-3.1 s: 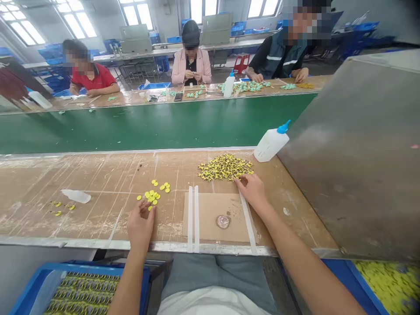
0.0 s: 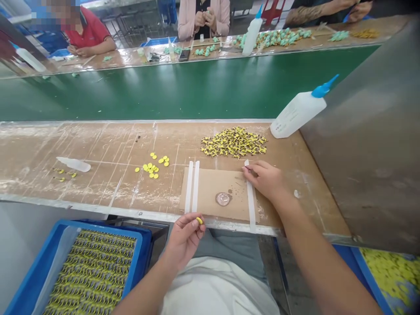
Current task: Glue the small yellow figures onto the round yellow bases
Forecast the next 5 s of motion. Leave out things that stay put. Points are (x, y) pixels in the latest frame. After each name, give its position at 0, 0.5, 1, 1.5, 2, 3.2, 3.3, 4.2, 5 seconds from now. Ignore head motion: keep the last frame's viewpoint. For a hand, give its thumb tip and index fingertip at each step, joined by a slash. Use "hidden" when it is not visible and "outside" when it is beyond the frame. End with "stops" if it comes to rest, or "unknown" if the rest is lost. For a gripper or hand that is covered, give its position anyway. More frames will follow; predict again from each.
round yellow base: (199, 220) (195, 207) (190, 195) (186, 184) (183, 184) (181, 183) (182, 183) (203, 218) (204, 218)
small yellow and brown figure: (248, 168) (251, 166) (231, 192) (229, 193) (227, 194) (227, 194) (228, 194) (208, 218) (208, 218)
left hand: (198, 223)/(198, 215) outside outside (186, 187)/(183, 181) (185, 186)/(181, 180) (183, 185)/(180, 179) (183, 185)/(181, 179) (199, 219)/(204, 209) (201, 217)/(206, 208)
right hand: (245, 168)/(245, 171) (246, 167)/(247, 164) (236, 192)/(237, 189) (234, 194)/(234, 190) (231, 196)/(231, 193) (234, 197)/(230, 193) (234, 197)/(230, 193) (217, 217)/(216, 213) (215, 219)/(214, 215)

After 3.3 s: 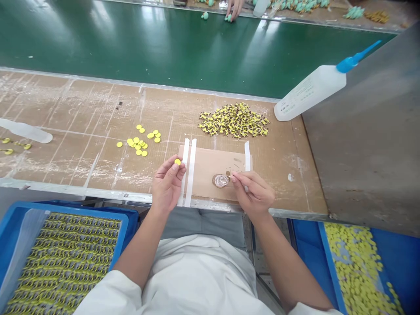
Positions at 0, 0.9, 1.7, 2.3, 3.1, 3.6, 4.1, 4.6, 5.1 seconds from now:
round yellow base: (177, 162) (207, 202) (209, 202) (207, 205) (211, 216) (221, 239) (233, 259) (222, 254) (225, 255)
small yellow and brown figure: (229, 176) (217, 204) (214, 202) (213, 206) (215, 215) (222, 231) (221, 235) (220, 239) (223, 240)
left hand: (179, 164)/(176, 157) (204, 203)/(207, 192) (206, 201)/(209, 191) (205, 205)/(207, 195) (213, 215)/(209, 208) (225, 249)/(213, 219) (218, 259)/(232, 264) (223, 256)/(201, 235) (223, 267)/(201, 227)
right hand: (235, 179)/(232, 174) (226, 202)/(231, 198) (221, 203)/(225, 200) (220, 207)/(222, 207) (218, 208)/(219, 206) (225, 229)/(229, 225) (225, 244)/(226, 237) (224, 236)/(219, 222) (228, 258)/(234, 266)

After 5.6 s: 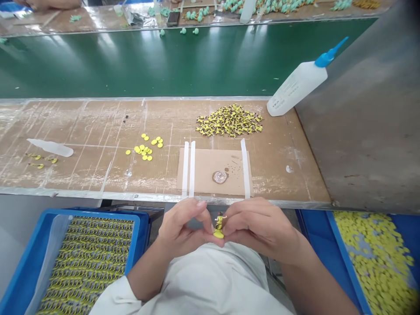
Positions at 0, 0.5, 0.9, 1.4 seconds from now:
left hand: (225, 247)/(205, 204) (225, 240)/(206, 198) (226, 240)/(209, 197) (219, 243)/(205, 194)
right hand: (227, 236)/(226, 238) (228, 227)/(230, 234) (230, 222)/(231, 233) (223, 214)/(219, 206)

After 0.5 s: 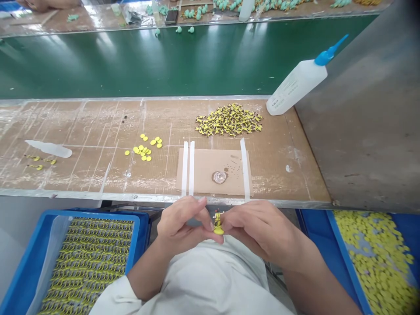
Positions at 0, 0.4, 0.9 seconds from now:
right hand: (228, 229)/(229, 235) (229, 223)/(230, 234) (222, 216)/(218, 207)

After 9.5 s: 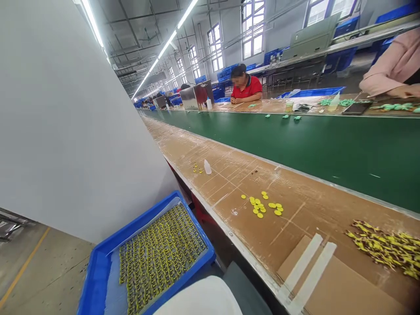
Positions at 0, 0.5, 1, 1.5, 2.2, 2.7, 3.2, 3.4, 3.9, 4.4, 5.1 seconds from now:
round yellow base: hidden hidden hidden (268, 210) hidden hidden hidden outside outside outside (344, 293)

